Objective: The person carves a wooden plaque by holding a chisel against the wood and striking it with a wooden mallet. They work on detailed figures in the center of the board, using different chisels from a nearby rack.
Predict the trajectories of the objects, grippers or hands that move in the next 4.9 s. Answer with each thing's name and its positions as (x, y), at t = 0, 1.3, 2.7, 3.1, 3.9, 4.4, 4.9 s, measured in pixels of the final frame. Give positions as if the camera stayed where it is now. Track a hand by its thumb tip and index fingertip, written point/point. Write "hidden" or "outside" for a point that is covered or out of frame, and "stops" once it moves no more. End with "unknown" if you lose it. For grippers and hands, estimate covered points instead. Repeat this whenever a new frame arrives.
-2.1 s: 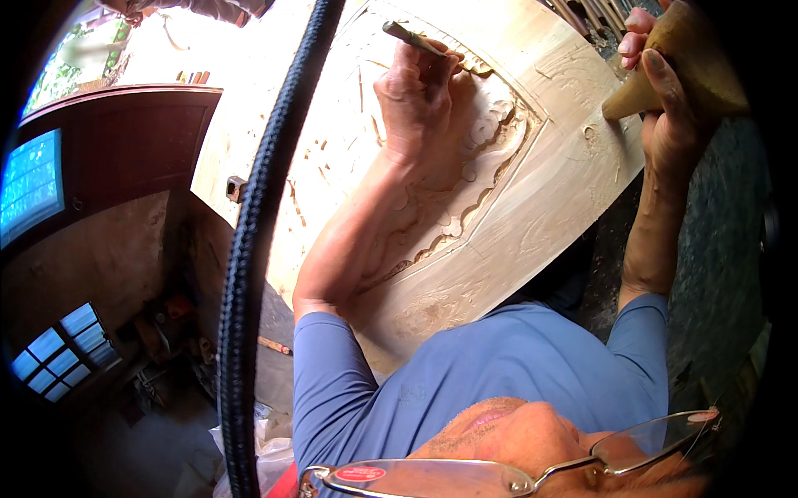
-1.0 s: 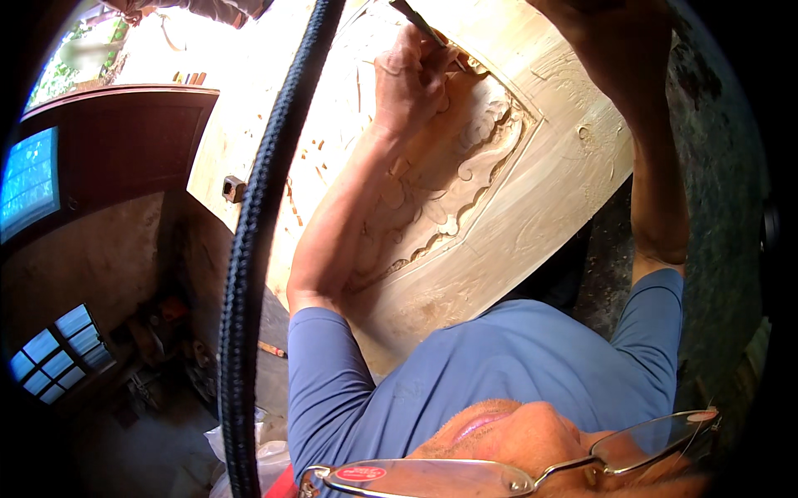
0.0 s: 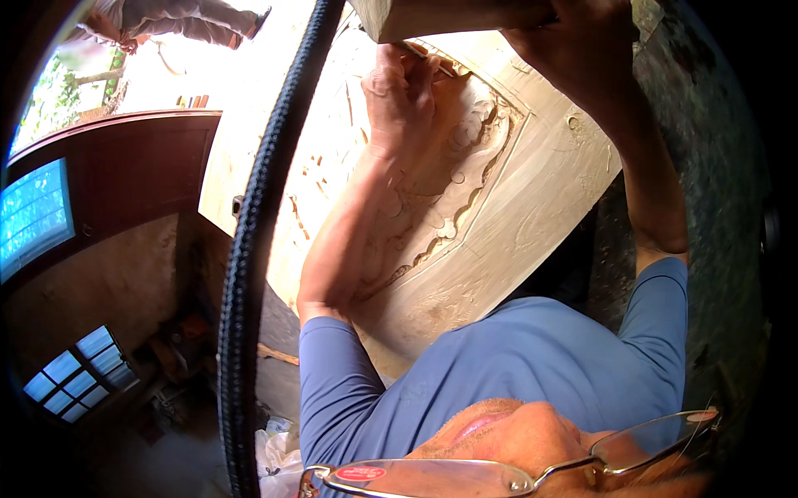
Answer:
metal carving chisel: (411, 50) hidden (433, 59) hidden hidden (423, 53) (388, 61)
wooden mallet: (480, 15) (513, 32) (536, 25) (521, 40) (527, 30) (548, 20) (519, 10)
left hand: (429, 59)/(418, 56) (452, 72)/(443, 70) (451, 65)/(431, 59) (466, 72)/(451, 67) (464, 63)/(448, 60) (455, 65)/(439, 59) (449, 69)/(447, 69)
right hand: outside (490, 27)/outside (537, 31)/outside (502, 27)/outside (520, 28)/outside (550, 6)/outside (528, 3)/outside

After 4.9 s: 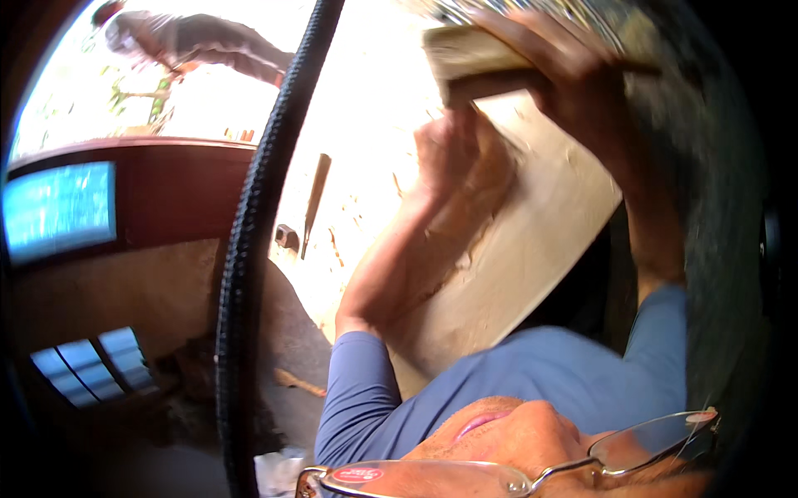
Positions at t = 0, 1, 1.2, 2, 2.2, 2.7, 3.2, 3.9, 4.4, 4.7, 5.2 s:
metal carving chisel: (415, 110) (354, 130) (301, 201) (278, 213) (271, 212) (274, 181) (331, 105) (299, 92) (300, 85) (297, 118) (436, 90)
wooden mallet: (511, 62) (558, 116) (544, 123) (567, 120) (567, 119) (571, 120) (561, 115) (575, 120) (573, 115) (587, 125) (721, 155)
small dark square pot: (287, 237) hidden hidden (288, 216) (281, 214) (280, 184) (339, 111) stops
left hand: (468, 116)/(466, 116) (387, 136)/(378, 127) (274, 204)/(286, 193) (286, 216)/(272, 221) (282, 213)/(270, 215) (291, 183)/(270, 180) (347, 112)/(321, 97) (301, 88)/(304, 86) (314, 87)/(312, 89) (318, 92)/(317, 91) (476, 100)/(470, 93)
right hand: (521, 53)/(485, 15) (543, 127)/(546, 82) (532, 131)/(536, 89) (571, 129)/(569, 86) (566, 132)/(570, 80) (568, 136)/(573, 84) (567, 136)/(565, 77) (575, 134)/(579, 79) (576, 136)/(580, 78) (586, 140)/(602, 84) (699, 164)/(702, 128)

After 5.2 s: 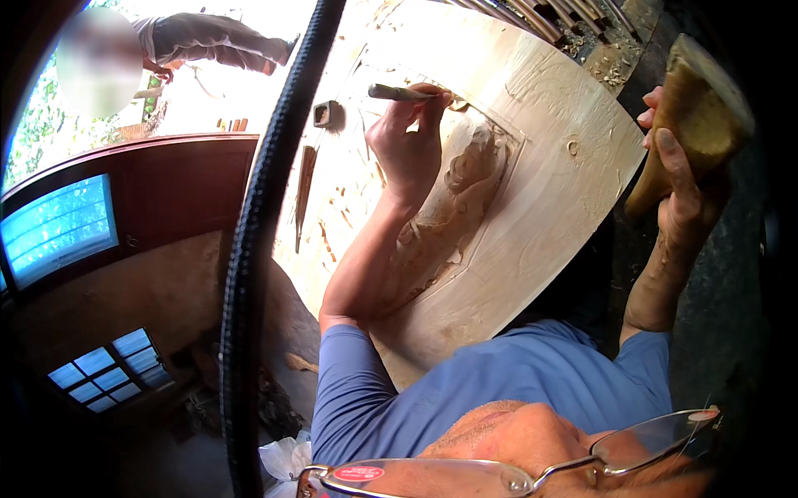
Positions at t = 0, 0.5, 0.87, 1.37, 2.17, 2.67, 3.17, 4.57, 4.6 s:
metal carving chisel: (405, 93) (424, 93) (444, 78) (455, 68) (432, 67) (452, 68) (448, 74) (458, 75) (471, 88)
wooden mallet: (688, 122) (683, 120) (607, 103) (599, 50) (519, 33) (470, 31) (485, 32) (463, 38) (466, 50)
left hand: (443, 97)/(436, 92) (451, 99)/(449, 97) (462, 91)/(455, 94) (470, 89)/(458, 92) (457, 86)/(455, 87) (464, 91)/(456, 91) (464, 90)/(455, 92) (467, 100)/(464, 96) (470, 102)/(469, 98)
right hand: (664, 133)/(666, 96) (647, 141)/(649, 91) (591, 126)/(604, 70) outside outside (496, 6)/outside outside (494, 17)/outside (498, 19)/outside

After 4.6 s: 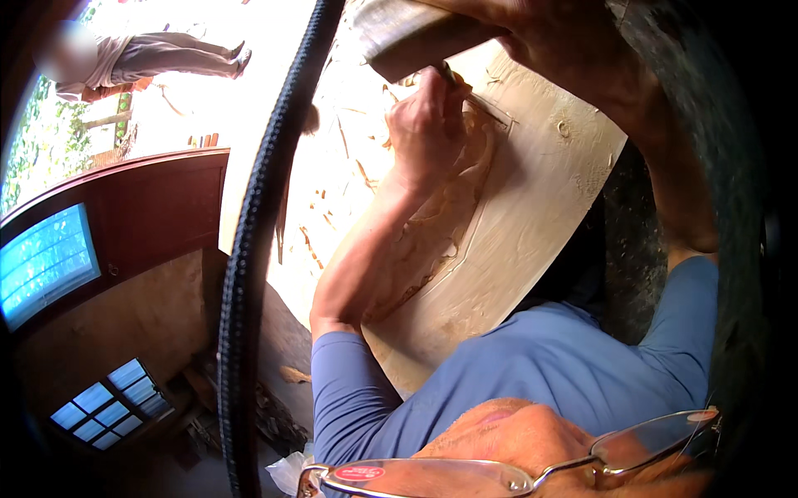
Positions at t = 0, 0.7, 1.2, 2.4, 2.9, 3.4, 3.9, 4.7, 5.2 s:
metal carving chisel: (448, 75) (411, 63) (458, 80) (429, 65) (435, 69) (461, 79) (427, 71) (441, 78) (466, 80)
wooden mallet: (449, 31) outside (480, 11) hidden (541, 21) (477, 39) hidden hidden (604, 20)
left hand: (448, 90)/(447, 85) (438, 84)/(437, 81) (457, 95)/(456, 93) (456, 91)/(450, 89) (461, 96)/(457, 94) (458, 103)/(466, 100) (466, 99)/(457, 94) (473, 106)/(468, 97) (488, 108)/(483, 106)
right hand: outside outside outside outside (505, 10)/outside (500, 3)/outside outside outside (553, 28)/outside

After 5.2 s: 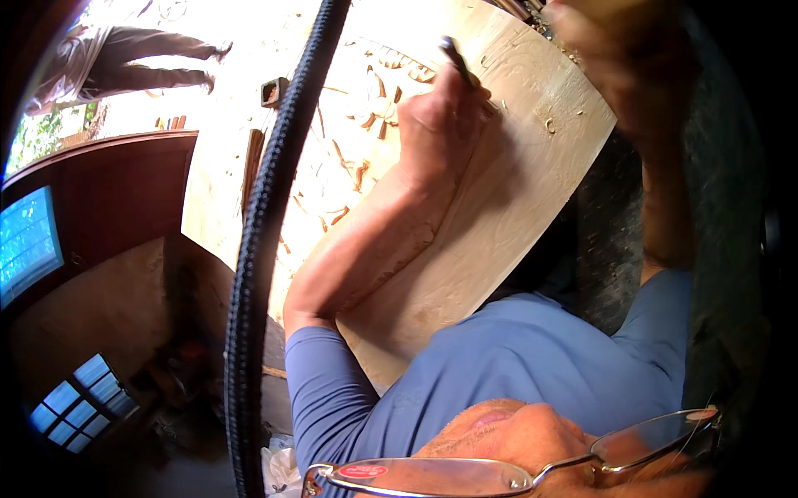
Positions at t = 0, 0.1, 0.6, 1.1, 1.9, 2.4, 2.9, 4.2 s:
metal carving chisel: (459, 63) (488, 76) (459, 59) (340, 65) (297, 245) (299, 236) (211, 120) (226, 247)
wooden mallet: (617, 19) (536, 24) (560, 20) (586, 9) (565, 70) (565, 68) (555, 57) (586, 190)
left hand: (478, 93)/(474, 90) (483, 98)/(479, 92) (480, 91)/(468, 87) (378, 63)/(378, 59) (306, 235)/(306, 231) (323, 225)/(315, 221) (229, 112)/(225, 113) (234, 244)/(229, 236)
right hand: (566, 18)/outside (561, 16)/outside (573, 19)/outside (593, 21)/outside (557, 80)/(580, 44) (561, 74)/(580, 40) (554, 67)/(572, 30) (596, 164)/(568, 144)

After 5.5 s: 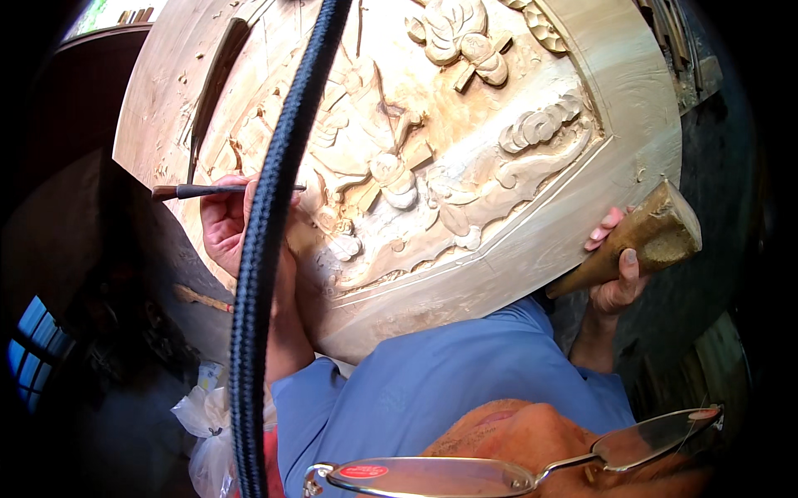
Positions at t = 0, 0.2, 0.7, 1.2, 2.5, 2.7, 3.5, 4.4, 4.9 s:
metal carving chisel: (224, 189) (223, 191) (307, 187) (348, 161) (406, 165) (358, 143) (353, 139) (394, 172) (390, 213)
wooden mallet: (638, 243) (639, 241) (623, 213) (613, 211) (537, 226) (590, 172) (521, 88) (489, 138) (563, 172)
left hand: (249, 183)/(243, 177) (251, 185)/(243, 180) (368, 183)/(357, 166) (406, 173)/(397, 162) (420, 166)/(411, 168) (404, 161)/(394, 154) (400, 156)/(390, 152) (425, 172)/(417, 175) (421, 206)/(410, 200)
right hand: (628, 252)/(631, 203) (628, 252)/(632, 204) (602, 225)/(609, 200) (583, 229)/(614, 192) (528, 141)/(537, 104) (588, 109)/(663, 56) (614, 44)/outside (579, 62)/(568, 11) (588, 128)/(594, 103)

